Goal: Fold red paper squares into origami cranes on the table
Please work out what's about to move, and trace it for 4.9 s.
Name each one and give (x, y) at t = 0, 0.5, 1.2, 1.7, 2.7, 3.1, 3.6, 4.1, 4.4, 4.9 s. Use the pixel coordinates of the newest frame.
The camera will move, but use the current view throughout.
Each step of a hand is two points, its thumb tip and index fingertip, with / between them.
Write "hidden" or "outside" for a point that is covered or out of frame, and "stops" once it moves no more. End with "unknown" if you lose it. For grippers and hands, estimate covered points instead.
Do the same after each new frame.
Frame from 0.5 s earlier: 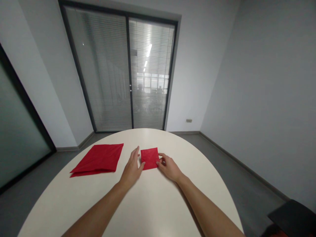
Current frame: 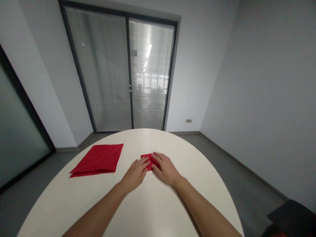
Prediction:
small folded red paper: (150, 162) (149, 163) (152, 162) (150, 162) (151, 167) (149, 167) (150, 167) (149, 168) (151, 168) (153, 169)
left hand: (145, 169)/(151, 162) (144, 166)/(147, 161) (146, 168)/(150, 164) (149, 171)/(150, 167) (142, 164)/(145, 157) (142, 165)/(147, 161) (147, 168)/(150, 159) (146, 169)/(149, 160) (144, 166)/(148, 160) (145, 162)/(148, 160)
right hand: (154, 166)/(152, 155) (153, 170)/(149, 162) (152, 171)/(153, 161) (156, 165)/(153, 164) (159, 164)/(153, 158) (156, 166)/(150, 162) (147, 179)/(146, 161) (149, 178)/(148, 161) (156, 167)/(153, 164) (157, 161)/(154, 157)

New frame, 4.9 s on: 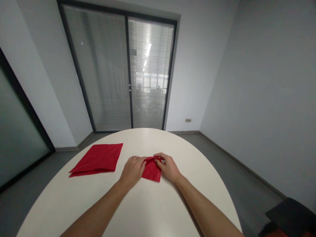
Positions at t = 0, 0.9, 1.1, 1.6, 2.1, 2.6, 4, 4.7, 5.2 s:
left hand: (144, 162)/(148, 159) (143, 162)/(145, 163) (143, 164)/(144, 164) (143, 163)/(146, 162) (153, 175)/(153, 163) (150, 171)/(153, 165) (147, 173)/(153, 162) (148, 174)/(151, 162) (148, 174)/(150, 161)
right hand: (156, 160)/(153, 157) (160, 162)/(160, 160) (161, 161)/(160, 158) (149, 171)/(148, 164) (158, 166)/(159, 156) (162, 162)/(162, 152) (158, 172)/(151, 169) (150, 175)/(150, 160) (151, 174)/(149, 161)

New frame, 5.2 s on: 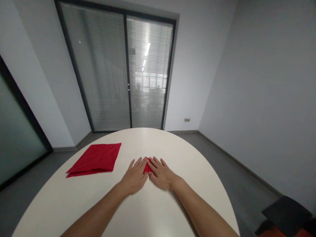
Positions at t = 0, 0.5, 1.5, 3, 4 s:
left hand: (146, 173)/(148, 160) (146, 173)/(149, 161) (147, 173)/(147, 160) (147, 169)/(151, 164) (140, 161)/(145, 158)
right hand: (149, 174)/(147, 160) (150, 173)/(147, 160) (146, 179)/(155, 164) (151, 166)/(150, 168) (154, 163)/(159, 145)

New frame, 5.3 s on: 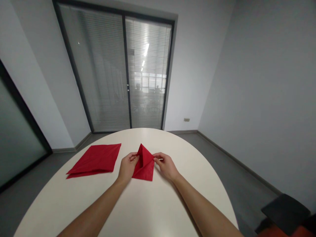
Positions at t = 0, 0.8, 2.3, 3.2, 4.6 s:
small folded red paper: (145, 163) (146, 164) (148, 168) (150, 169) (152, 164)
left hand: (141, 155)/(141, 154) (142, 156)/(142, 156) (143, 157)/(141, 156) (146, 169)/(152, 162) (147, 171)/(151, 168)
right hand: (154, 158)/(151, 157) (155, 157)/(154, 157) (153, 161)/(153, 156) (147, 178)/(149, 160) (157, 174)/(156, 171)

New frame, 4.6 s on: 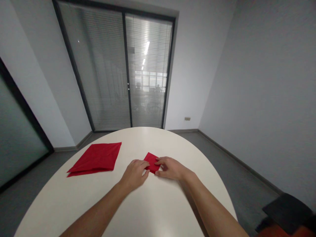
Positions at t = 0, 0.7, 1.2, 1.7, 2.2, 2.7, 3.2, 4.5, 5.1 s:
left hand: (148, 170)/(151, 167) (146, 166)/(148, 168) (145, 166)/(149, 166) (146, 167)/(151, 166) (148, 170)/(153, 169) (144, 169)/(153, 164) (146, 170)/(150, 164) (145, 166)/(149, 165) (143, 166)/(150, 160)
right hand: (157, 173)/(156, 170) (156, 167)/(156, 169) (158, 164)/(154, 161) (156, 163)/(152, 163) (155, 164)/(151, 162) (152, 171)/(151, 161) (159, 167)/(152, 159) (155, 165)/(153, 167) (157, 165)/(151, 162)

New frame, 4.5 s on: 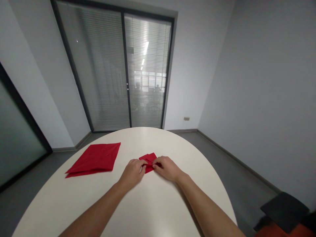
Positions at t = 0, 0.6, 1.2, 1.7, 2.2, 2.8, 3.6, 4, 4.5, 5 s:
left hand: (144, 166)/(149, 165) (142, 166)/(149, 160) (141, 170)/(151, 163) (143, 171)/(149, 161) (141, 167)/(144, 157) (146, 167)/(149, 162) (147, 170)/(150, 162) stops
right hand: (155, 165)/(152, 167) (157, 165)/(150, 162) (154, 167)/(148, 167) (150, 169)/(155, 157) (147, 174)/(149, 160) (151, 170)/(150, 173) (155, 168)/(148, 165) (156, 168)/(149, 162) (155, 168)/(149, 158) (155, 168)/(149, 162)

